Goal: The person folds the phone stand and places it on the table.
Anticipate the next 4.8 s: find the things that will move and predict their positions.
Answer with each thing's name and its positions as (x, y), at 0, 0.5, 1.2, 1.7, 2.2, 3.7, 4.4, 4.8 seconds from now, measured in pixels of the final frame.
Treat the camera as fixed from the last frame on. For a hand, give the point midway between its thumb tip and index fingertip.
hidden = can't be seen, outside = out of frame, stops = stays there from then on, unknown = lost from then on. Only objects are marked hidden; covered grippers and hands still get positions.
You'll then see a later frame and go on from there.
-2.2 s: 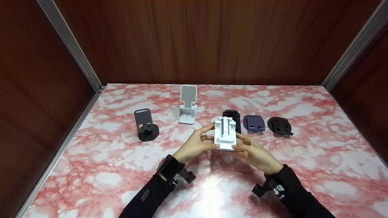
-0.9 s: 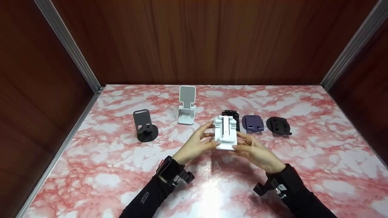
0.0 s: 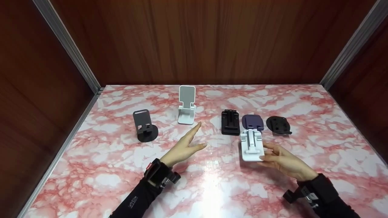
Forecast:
white folding phone stand: (252, 145) (239, 137) (216, 118) (213, 119) (210, 120) stops
left hand: (206, 131) (202, 132) (202, 134) (202, 135) (202, 135) (202, 136) (201, 135) (199, 132)
right hand: (262, 148) (249, 141) (223, 121) (219, 120) (217, 121) (232, 115) (236, 122) (239, 123)

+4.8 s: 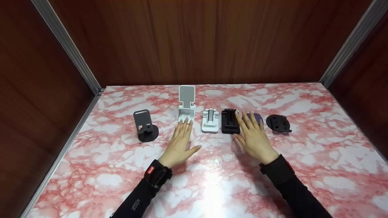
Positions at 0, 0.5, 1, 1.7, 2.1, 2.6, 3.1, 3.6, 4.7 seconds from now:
white folding phone stand: (187, 105) (187, 105) (187, 105) (187, 105) (189, 105) (186, 106) (186, 107) (190, 106) (213, 120)
left hand: (199, 132) (197, 128) (191, 107) (187, 98) (188, 98) (185, 98) (183, 98) (187, 95) (209, 107)

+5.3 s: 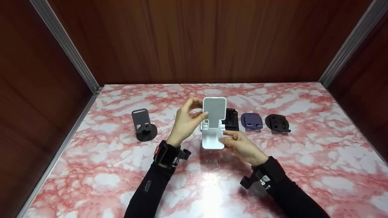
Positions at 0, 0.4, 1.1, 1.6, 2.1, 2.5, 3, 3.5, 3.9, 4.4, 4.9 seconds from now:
white folding phone stand: (213, 123) (214, 123) (212, 123) (211, 125) (213, 126) (219, 127) (221, 127) (221, 127) (224, 124) (225, 122) (225, 122)
left hand: (209, 107) (211, 106) (211, 105) (208, 107) (209, 110) (217, 113) (219, 117) (221, 119) (218, 106) (218, 111) (219, 114)
right hand: (219, 135) (219, 136) (218, 136) (218, 136) (220, 135) (224, 132) (233, 122) (231, 123) (233, 121) stops

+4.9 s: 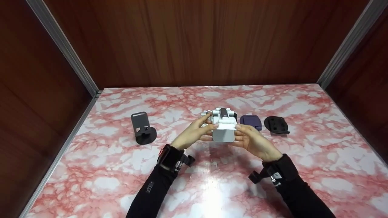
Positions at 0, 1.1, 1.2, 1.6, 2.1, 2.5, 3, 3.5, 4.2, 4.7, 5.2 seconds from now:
white folding phone stand: (224, 124) (222, 122) (221, 123) (218, 125) (216, 126) (215, 127) (203, 118) (191, 119) (189, 121) stops
left hand: (218, 116) (215, 118) (215, 119) (212, 122) (211, 125) (212, 129) (199, 120) (188, 119) (186, 121) (186, 124) (190, 119)
right hand: (234, 125) (232, 125) (231, 126) (228, 129) (227, 130) (225, 131) (228, 129) (233, 128) (235, 130) stops

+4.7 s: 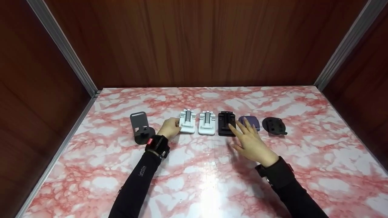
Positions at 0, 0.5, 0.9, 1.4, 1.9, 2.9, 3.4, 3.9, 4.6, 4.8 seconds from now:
dark gray phone stand with round base: (141, 128) (141, 128) (141, 128) (141, 128) (141, 128) (141, 128) (142, 128) (147, 126) (187, 124) (199, 128)
left hand: (184, 125) (189, 119) (202, 124) (202, 136) (187, 134) (137, 112) (136, 118) (143, 119) (183, 118) (196, 122)

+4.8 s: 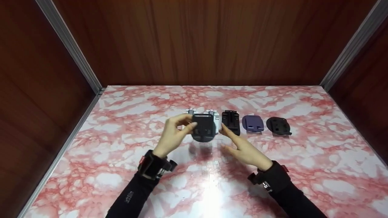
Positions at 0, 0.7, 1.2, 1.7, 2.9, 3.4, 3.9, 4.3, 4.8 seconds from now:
dark gray phone stand with round base: (203, 127) (216, 136) (217, 135) (214, 136) (215, 141) (216, 137) (219, 134) (219, 134) (220, 137)
left hand: (200, 120) (210, 131) (210, 131) (207, 130) (212, 137) (211, 128) (217, 129) (218, 131) (218, 132)

